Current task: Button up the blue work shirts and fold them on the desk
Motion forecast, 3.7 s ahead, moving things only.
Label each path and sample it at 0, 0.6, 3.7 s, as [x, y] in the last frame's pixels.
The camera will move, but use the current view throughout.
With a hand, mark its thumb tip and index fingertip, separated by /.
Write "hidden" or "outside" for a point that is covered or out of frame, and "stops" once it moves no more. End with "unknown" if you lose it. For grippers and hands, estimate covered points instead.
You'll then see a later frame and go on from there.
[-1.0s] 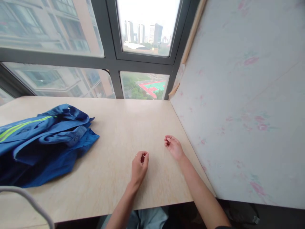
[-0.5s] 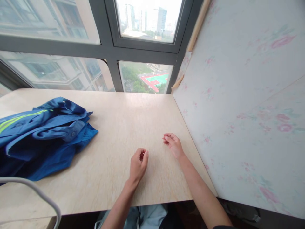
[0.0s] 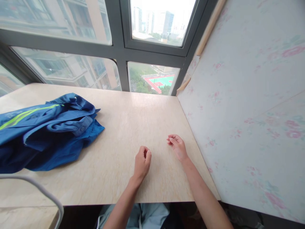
blue work shirt with neon reflective stripes: [45, 130] [45, 130] [21, 147]
left hand: [148, 151]/[149, 154] [151, 152]/[150, 153] [113, 128]/[105, 142]
right hand: [170, 138]/[169, 137] [168, 139]/[168, 138] [164, 146]/[164, 144]

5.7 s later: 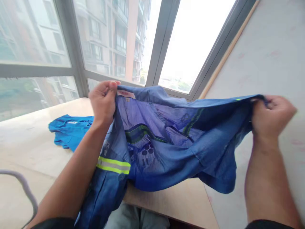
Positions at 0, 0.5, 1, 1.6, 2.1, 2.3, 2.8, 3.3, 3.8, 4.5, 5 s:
blue work shirt with neon reflective stripes: [167, 143] [154, 178] [148, 176] [148, 176] [151, 178] [151, 179] [154, 181] [155, 175] [162, 163] [160, 166] [159, 165]
left hand: [114, 82]/[118, 84] [133, 140]/[128, 135] [133, 152]/[122, 146] [128, 145]/[129, 145] [133, 150]/[131, 149] [138, 152]/[133, 149] [131, 138]/[132, 140] [129, 131]/[130, 135] [146, 114]/[143, 108] [121, 157]/[108, 152] [109, 153]/[108, 150]
right hand: [257, 99]/[260, 99] [180, 147]/[178, 141] [161, 144]/[160, 136] [159, 139]/[157, 139] [169, 138]/[170, 137] [172, 137]/[174, 136] [186, 139]/[184, 136] [194, 138]/[195, 137] [178, 123]/[182, 118] [192, 176]/[195, 170] [197, 190]/[197, 181]

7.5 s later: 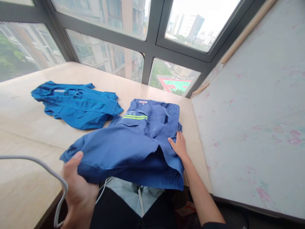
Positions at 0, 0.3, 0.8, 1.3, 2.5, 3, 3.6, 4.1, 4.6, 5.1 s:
blue work shirt with neon reflective stripes: [145, 141] [148, 140] [152, 146] [152, 143] [150, 136] [151, 138] [150, 138] [151, 139] [152, 138] [152, 136]
left hand: [81, 149]/[84, 140] [113, 156]/[111, 154] [130, 131]/[128, 125] [137, 125]/[132, 117] [142, 102]/[140, 95] [146, 157]/[145, 137] [120, 137]/[123, 141] [132, 167]/[145, 154] [129, 156]/[123, 162] [134, 138]/[119, 130]
right hand: [169, 138]/[176, 131] [171, 128]/[178, 124] [174, 140]/[180, 135] [158, 122]/[161, 113] [158, 111]/[159, 107] [151, 119]/[153, 111] [160, 147]/[158, 142] [176, 138]/[172, 137] [163, 156]/[159, 158] [151, 159]/[151, 149]

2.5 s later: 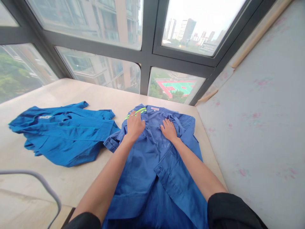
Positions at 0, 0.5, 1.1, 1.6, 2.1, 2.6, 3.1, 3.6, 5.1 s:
blue work shirt with neon reflective stripes: [155, 160] [157, 166] [157, 171] [158, 176] [159, 170] [158, 167] [158, 169] [157, 168] [159, 169]
left hand: [143, 119]/[140, 112] [153, 197]/[150, 167] [116, 187]/[121, 186] [136, 218]/[151, 196] [131, 203]/[124, 212] [136, 177]/[117, 163] [153, 228]/[151, 210] outside [169, 209]/[166, 220]
right hand: [162, 125]/[163, 120] [155, 140]/[156, 128] [170, 179]/[166, 170] [193, 177]/[186, 172] [176, 197]/[171, 200] [160, 201]/[158, 184] [175, 194]/[171, 191] [174, 202]/[172, 201] [179, 202]/[171, 202]

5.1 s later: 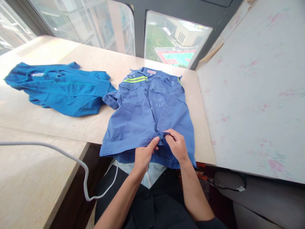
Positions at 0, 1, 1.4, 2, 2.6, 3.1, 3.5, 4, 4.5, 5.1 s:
left hand: [159, 137]/[157, 146] [157, 136]/[155, 135] [156, 137]/[155, 137] [156, 137]/[152, 141] [152, 137]/[153, 144] [155, 143]/[153, 140] [152, 142]/[151, 146] [151, 144]/[151, 147] [151, 148]/[152, 151] [137, 148]/[139, 152]
right hand: [167, 135]/[161, 135] [164, 137]/[158, 135] [162, 139]/[156, 133] [160, 137]/[156, 136] [159, 138]/[159, 141] [157, 139]/[157, 141] [157, 139]/[157, 142] [157, 139]/[158, 141] [157, 143]/[159, 145] [160, 149]/[159, 141]

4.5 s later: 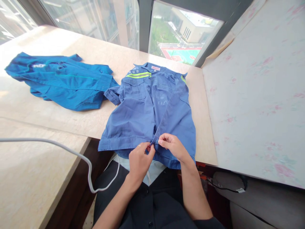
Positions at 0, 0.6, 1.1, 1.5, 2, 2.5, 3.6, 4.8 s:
blue work shirt with neon reflective stripes: [154, 112] [153, 112] [154, 114] [153, 111] [155, 93] [153, 88] [151, 103] [149, 106]
left hand: [152, 146]/[153, 148] [138, 145]/[140, 149] [125, 139]/[115, 130] [131, 130]/[121, 122] [135, 100]/[129, 93] [134, 110]/[136, 109] [115, 137]/[115, 136] [96, 123]/[95, 125]
right hand: [158, 141]/[161, 143] [161, 147]/[160, 139] [166, 153]/[168, 138] [165, 141]/[167, 128] [171, 113]/[169, 105] [173, 108]/[170, 106] [169, 143]/[164, 141] [167, 124]/[166, 116]

